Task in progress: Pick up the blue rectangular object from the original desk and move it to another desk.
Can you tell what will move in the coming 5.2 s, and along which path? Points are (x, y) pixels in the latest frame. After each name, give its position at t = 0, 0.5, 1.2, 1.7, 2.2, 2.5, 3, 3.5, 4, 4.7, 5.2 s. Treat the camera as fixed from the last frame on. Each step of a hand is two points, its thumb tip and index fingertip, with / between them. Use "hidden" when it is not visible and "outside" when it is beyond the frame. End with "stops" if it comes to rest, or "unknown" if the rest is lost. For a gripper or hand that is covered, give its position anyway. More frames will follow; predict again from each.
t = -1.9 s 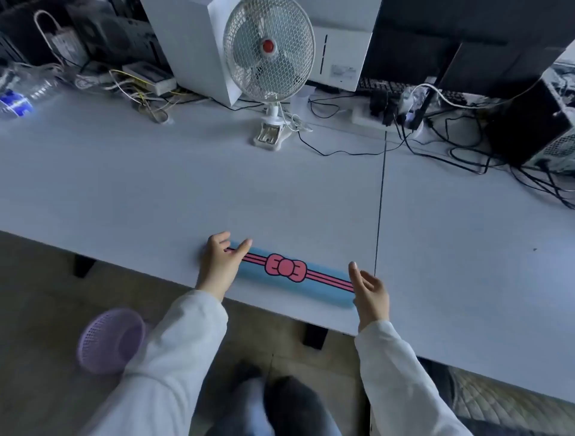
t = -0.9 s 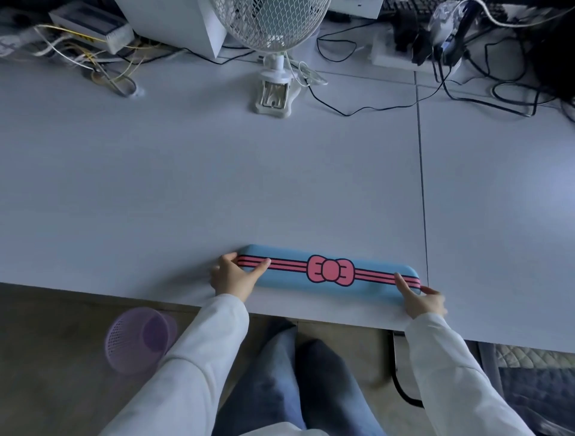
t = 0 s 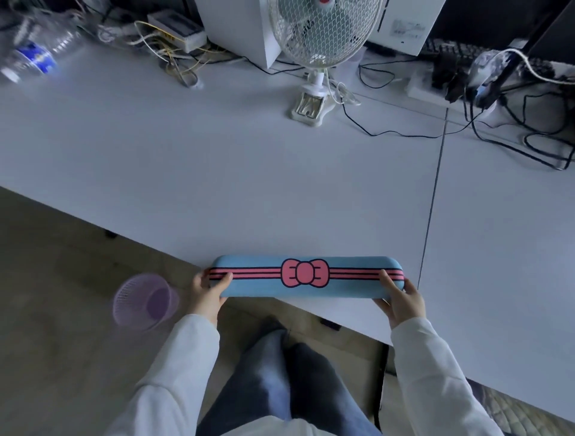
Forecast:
blue wrist rest with pink bow: (305, 274) (242, 312) outside outside outside outside outside outside outside outside outside
left hand: (231, 274)/(220, 269) (157, 354)/(142, 347) outside outside outside outside outside outside outside outside outside
right hand: (379, 270)/(384, 271) (315, 270)/(317, 270) (55, 354)/(76, 346) outside outside outside outside outside outside outside outside

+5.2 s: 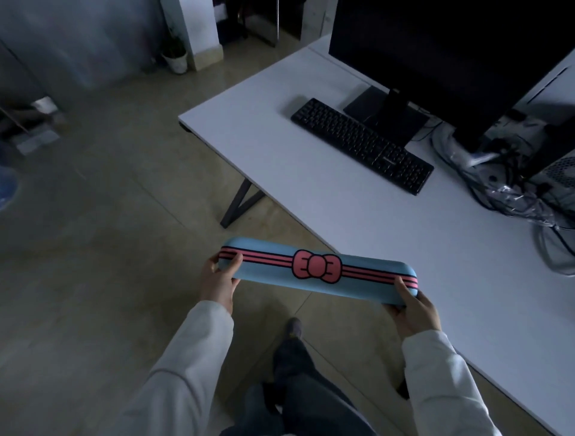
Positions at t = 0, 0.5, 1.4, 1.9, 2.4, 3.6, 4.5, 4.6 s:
blue wrist rest with pink bow: (317, 269) (328, 209) (325, 197) (325, 203) (326, 203) (328, 199) (333, 191) (334, 189)
left hand: (240, 251)/(230, 250) (270, 176)/(263, 174) (297, 141)/(292, 142) (305, 146)/(297, 145) (305, 141)/(298, 137) (291, 151)/(285, 150) (296, 142)/(292, 139) (304, 142)/(303, 139)
right hand: (394, 278)/(390, 276) (393, 219)/(394, 222) (363, 224)/(365, 233) (359, 230)/(361, 246) (366, 238)/(371, 254) (371, 218)/(383, 226) (389, 208)/(397, 211) (386, 202)/(393, 203)

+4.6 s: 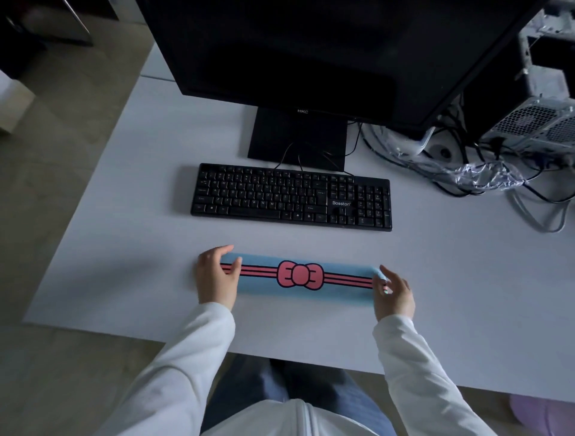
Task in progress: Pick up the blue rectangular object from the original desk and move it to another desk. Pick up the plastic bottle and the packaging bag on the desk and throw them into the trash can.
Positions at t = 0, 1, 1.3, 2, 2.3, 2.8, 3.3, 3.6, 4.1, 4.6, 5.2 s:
left hand: (236, 260)/(230, 249) (263, 266)/(261, 252) (216, 263)/(208, 248) (336, 291)/(336, 280) (451, 351)/(452, 346) outside outside outside outside outside outside
right hand: (375, 277)/(379, 266) (355, 276)/(356, 257) (388, 282)/(403, 263) (492, 389)/(491, 377) outside outside outside outside outside outside outside

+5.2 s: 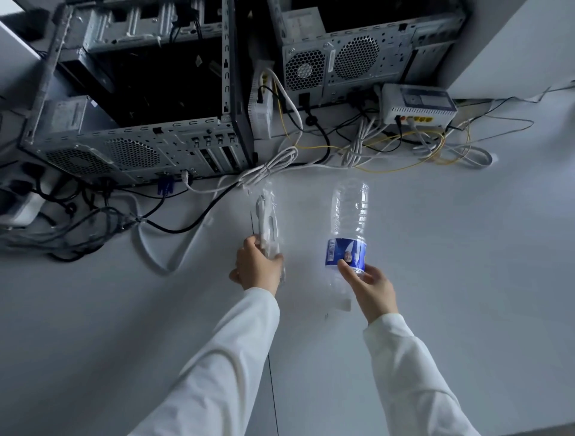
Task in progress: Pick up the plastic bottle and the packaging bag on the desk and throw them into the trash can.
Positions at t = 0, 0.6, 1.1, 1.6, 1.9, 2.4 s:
clear plastic bottle with blue label: (347, 241) (370, 337) outside outside outside outside
clear plastic packaging bag: (269, 232) (297, 292) outside outside outside (435, 434)
left hand: (278, 252)/(259, 238) (299, 324)/(293, 310) outside/(402, 425) outside outside outside/(426, 427)
right hand: (340, 262)/(350, 261) (352, 356)/(352, 366) outside outside outside outside

